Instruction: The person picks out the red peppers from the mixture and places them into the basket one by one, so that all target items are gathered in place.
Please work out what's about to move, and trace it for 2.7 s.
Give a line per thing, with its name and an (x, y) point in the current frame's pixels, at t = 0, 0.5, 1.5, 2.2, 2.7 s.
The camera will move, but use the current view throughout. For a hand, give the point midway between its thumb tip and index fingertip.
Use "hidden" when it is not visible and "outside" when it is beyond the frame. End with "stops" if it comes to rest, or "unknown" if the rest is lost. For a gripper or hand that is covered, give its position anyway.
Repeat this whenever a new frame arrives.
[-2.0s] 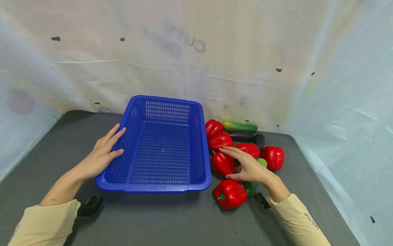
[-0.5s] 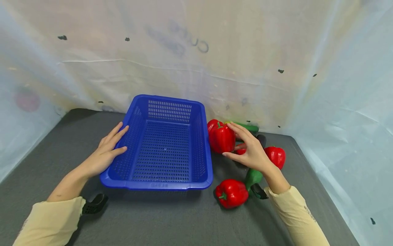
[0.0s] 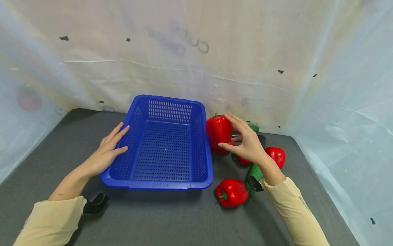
red bell pepper: (219, 129) (213, 119) (196, 118) (180, 115) (172, 110)
right hand: (219, 131) (212, 119) (193, 118) (177, 114) (168, 108)

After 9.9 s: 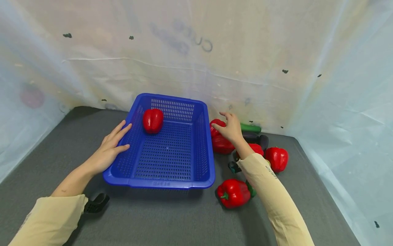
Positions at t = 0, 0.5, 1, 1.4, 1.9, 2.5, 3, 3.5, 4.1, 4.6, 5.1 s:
red bell pepper: (217, 127) (217, 127) (218, 127) (217, 127) (217, 126) (219, 120) (222, 115) (221, 112) (219, 106) (209, 103) (200, 103)
right hand: (213, 118) (212, 125) (211, 127) (212, 126) (212, 125) (214, 121) (217, 116) (217, 112) (214, 107) (204, 103) (195, 104)

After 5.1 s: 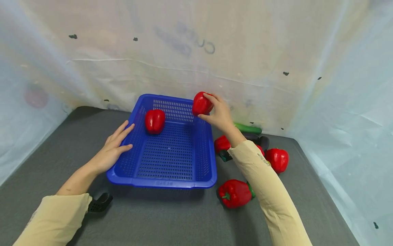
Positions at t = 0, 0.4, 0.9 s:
red bell pepper: (203, 104) (195, 107) (189, 111)
right hand: (197, 104) (191, 107) (183, 110)

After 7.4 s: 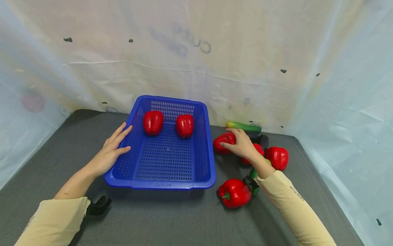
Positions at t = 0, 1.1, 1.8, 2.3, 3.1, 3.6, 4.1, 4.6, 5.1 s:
red bell pepper: (224, 143) (223, 142) (223, 140) (223, 139) (225, 127) (225, 122) (223, 119) (219, 117) (211, 116)
right hand: (221, 137) (218, 139) (217, 139) (217, 138) (220, 128) (220, 123) (218, 120) (215, 119) (207, 119)

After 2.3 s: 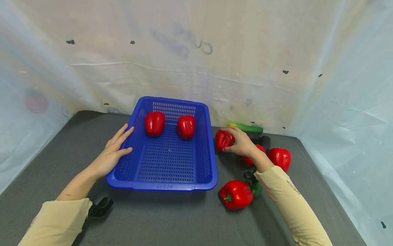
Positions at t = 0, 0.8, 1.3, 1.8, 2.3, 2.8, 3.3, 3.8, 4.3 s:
red bell pepper: (225, 140) (227, 128) (227, 123) (224, 120) (221, 118) (213, 117) (201, 118) (190, 118) (179, 120)
right hand: (219, 139) (222, 129) (222, 124) (220, 121) (217, 120) (208, 120) (197, 120) (186, 120) (173, 121)

